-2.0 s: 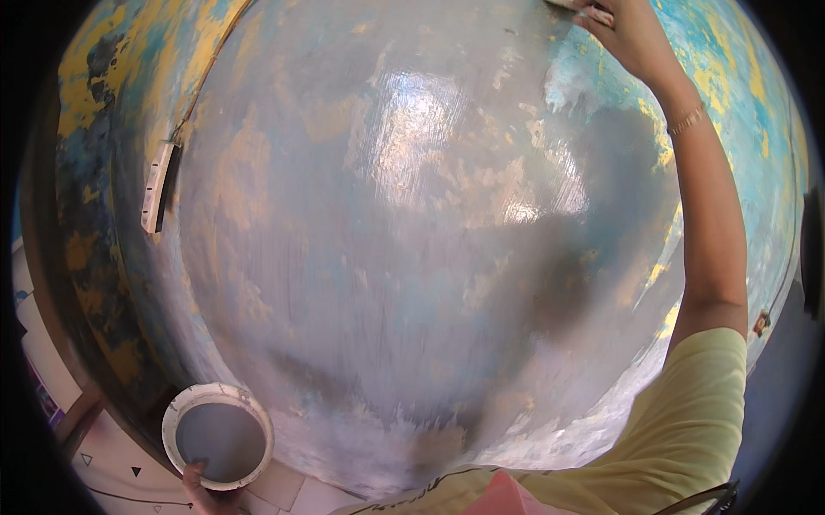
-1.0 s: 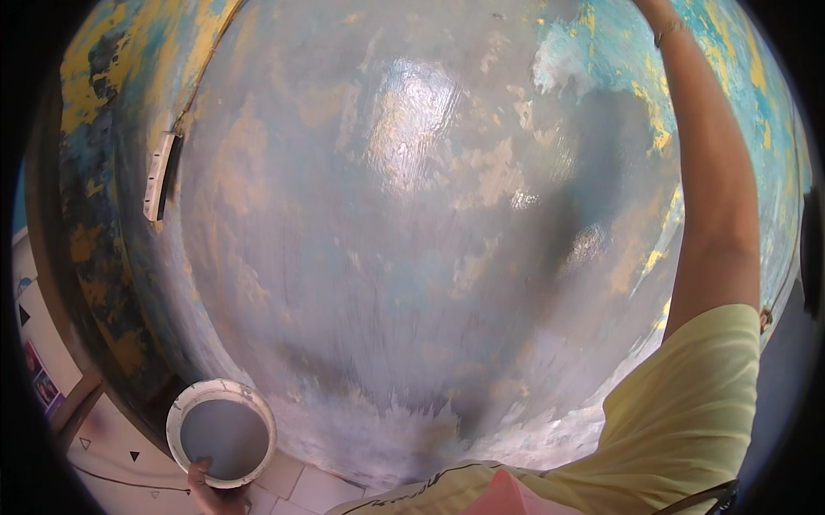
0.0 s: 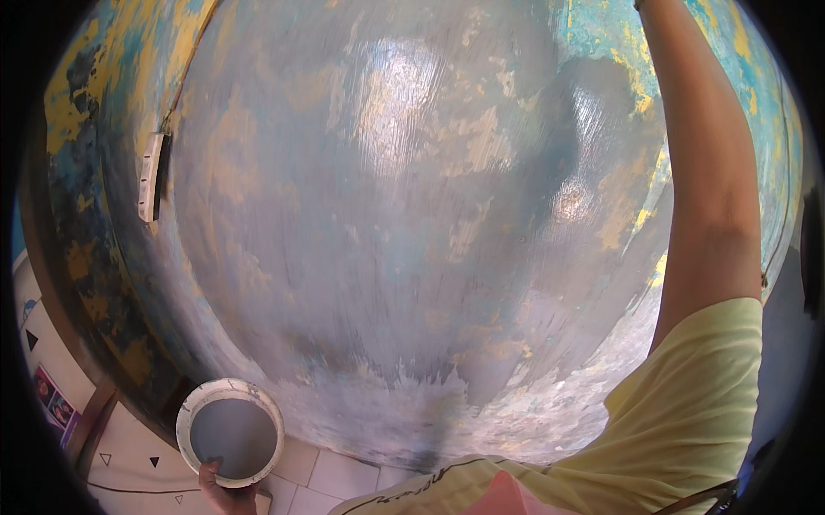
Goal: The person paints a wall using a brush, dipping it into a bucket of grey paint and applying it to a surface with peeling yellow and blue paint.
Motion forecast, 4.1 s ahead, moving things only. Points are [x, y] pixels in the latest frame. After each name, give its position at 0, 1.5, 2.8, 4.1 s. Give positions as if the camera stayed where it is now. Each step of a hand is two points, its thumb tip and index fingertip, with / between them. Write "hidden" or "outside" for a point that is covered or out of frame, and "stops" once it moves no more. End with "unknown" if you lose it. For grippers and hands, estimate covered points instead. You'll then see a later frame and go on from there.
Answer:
white bucket of grey paint: [229, 433] [226, 427] [210, 439] [286, 485]
paintbrush with red and white handle: hidden [443, 158] [367, 274] [539, 202]
left hand: [211, 464]/[212, 440] [204, 456]/[211, 432] [194, 464]/[203, 444] outside/[268, 490]
right hand: outside [444, 166]/[454, 161] [360, 270]/[376, 270] [567, 210]/[559, 205]

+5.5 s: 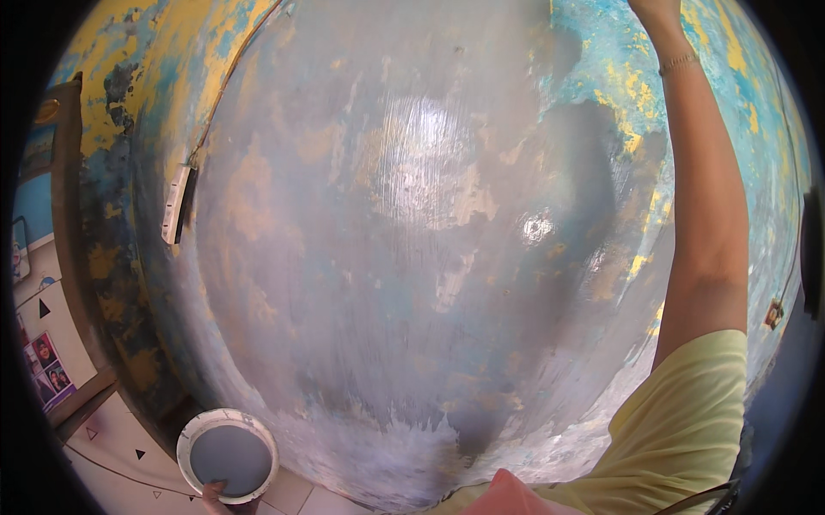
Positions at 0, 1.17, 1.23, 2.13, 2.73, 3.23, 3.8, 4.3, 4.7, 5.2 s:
paintbrush with red and white handle: hidden hidden hidden hidden hidden hidden [577, 112] [566, 109] [557, 106] [515, 103]
left hand: [215, 480]/[221, 470] [218, 479]/[217, 462] [217, 481]/[216, 462] [223, 490]/[214, 473] [205, 480]/[206, 468] [206, 468]/[209, 455] unknown
right hand: outside outside outside outside outside outside [606, 102]/[599, 97] unknown

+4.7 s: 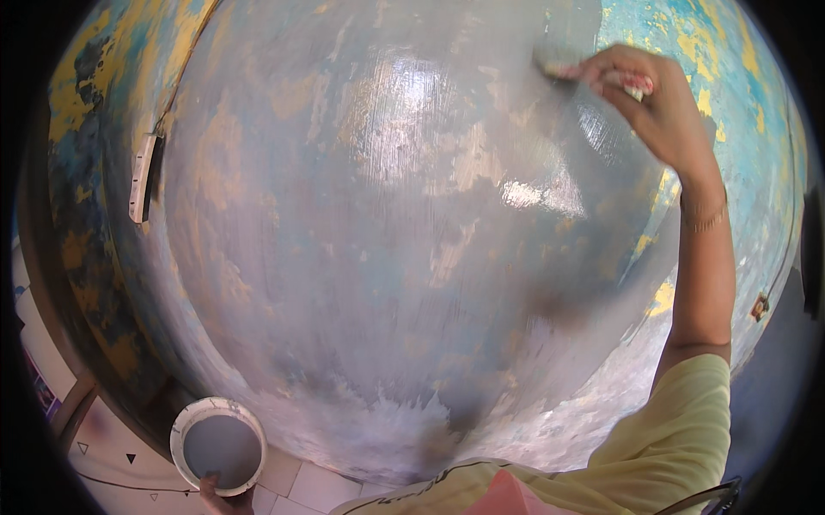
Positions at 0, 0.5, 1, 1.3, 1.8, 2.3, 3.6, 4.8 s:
paintbrush with red and white handle: [576, 72] [536, 62] [484, 54] hidden hidden hidden [347, 339] [372, 387]
right hand: [606, 78]/[602, 74] outside [498, 50]/[507, 54] outside outside outside [353, 334]/[355, 330] [369, 394]/[368, 386]

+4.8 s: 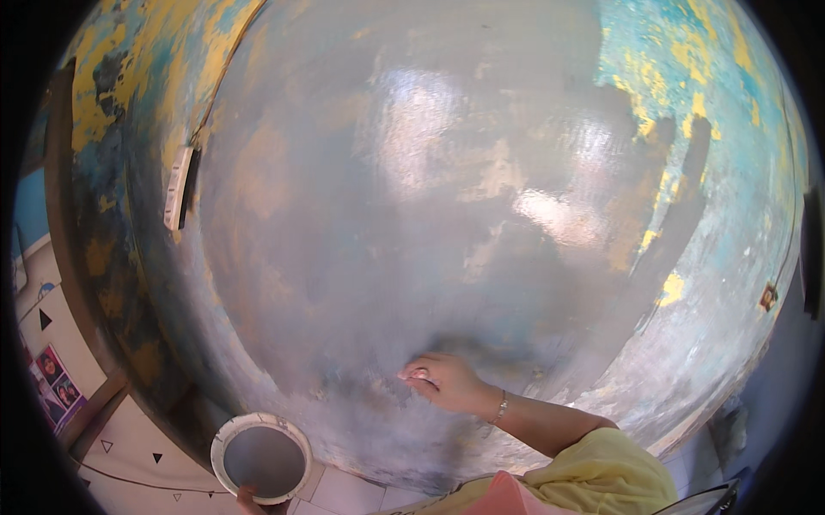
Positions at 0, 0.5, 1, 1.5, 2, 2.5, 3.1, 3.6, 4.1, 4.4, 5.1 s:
white bucket of grey paint: [262, 458] [343, 490] [464, 512] [524, 503] [540, 511] [536, 514] [549, 502] [551, 498] stops
paintbrush with red and white handle: [412, 375] [551, 397] [634, 410] [636, 436] [592, 484] [662, 439] [679, 428] [653, 440] [641, 433] [623, 429] [633, 443]
left hand: [249, 482]/[253, 473] outside/[316, 494] outside outside outside outside outside outside outside/[520, 509] outside/[517, 507] outside/[522, 511]
right hand: [410, 382]/[408, 374] [558, 396]/[556, 391] [642, 406]/[642, 403] [644, 430]/[644, 422] [591, 481]/[591, 475] [676, 421]/[673, 416] [695, 414]/[694, 405] [667, 431]/[667, 421] [660, 421]/[658, 413] [649, 411]/[642, 412] [657, 435]/[656, 429]

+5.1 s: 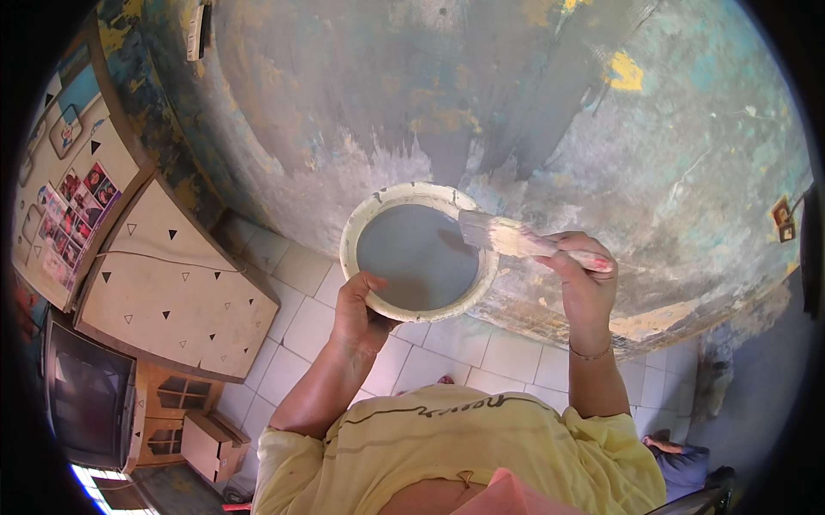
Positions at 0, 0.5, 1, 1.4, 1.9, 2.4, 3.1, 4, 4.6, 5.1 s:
white bucket of grey paint: [419, 252] [419, 244] [410, 219] [353, 223] [295, 214] [266, 202] [273, 186] [271, 190] [281, 211] [282, 198]
paintbrush with red and white handle: [518, 239] [505, 231] outside hidden hidden hidden hidden hidden outside outside
left hand: [381, 277]/[395, 265] [385, 268]/[397, 250] [378, 245]/[390, 225] [341, 256]/[342, 231] [283, 244]/[280, 236] [253, 226]/[253, 224] [256, 210]/[257, 210] [254, 213]/[257, 207] [264, 229]/[280, 230] [259, 223]/[272, 214]
right hand: [556, 251]/[557, 241] [545, 227]/[539, 231] [713, 22]/[700, 14] unknown

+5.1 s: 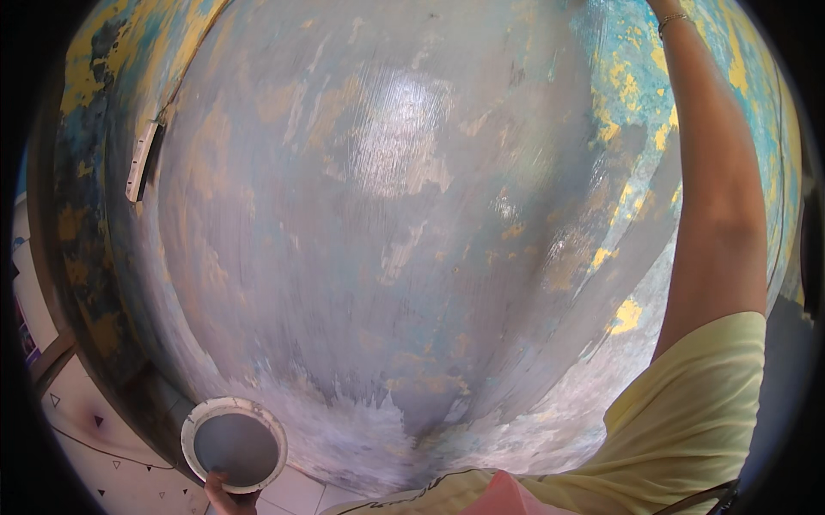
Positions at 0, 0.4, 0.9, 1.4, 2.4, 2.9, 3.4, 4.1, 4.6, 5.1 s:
paintbrush with red and white handle: [581, 125] [571, 129] [608, 75] [610, 41] [631, 29] hidden hidden hidden hidden [543, 51]
right hand: outside [593, 143]/[586, 143] [625, 57]/[621, 55] [622, 53]/[619, 49] [648, 30]/[644, 26] outside outside outside outside [571, 63]/[564, 58]

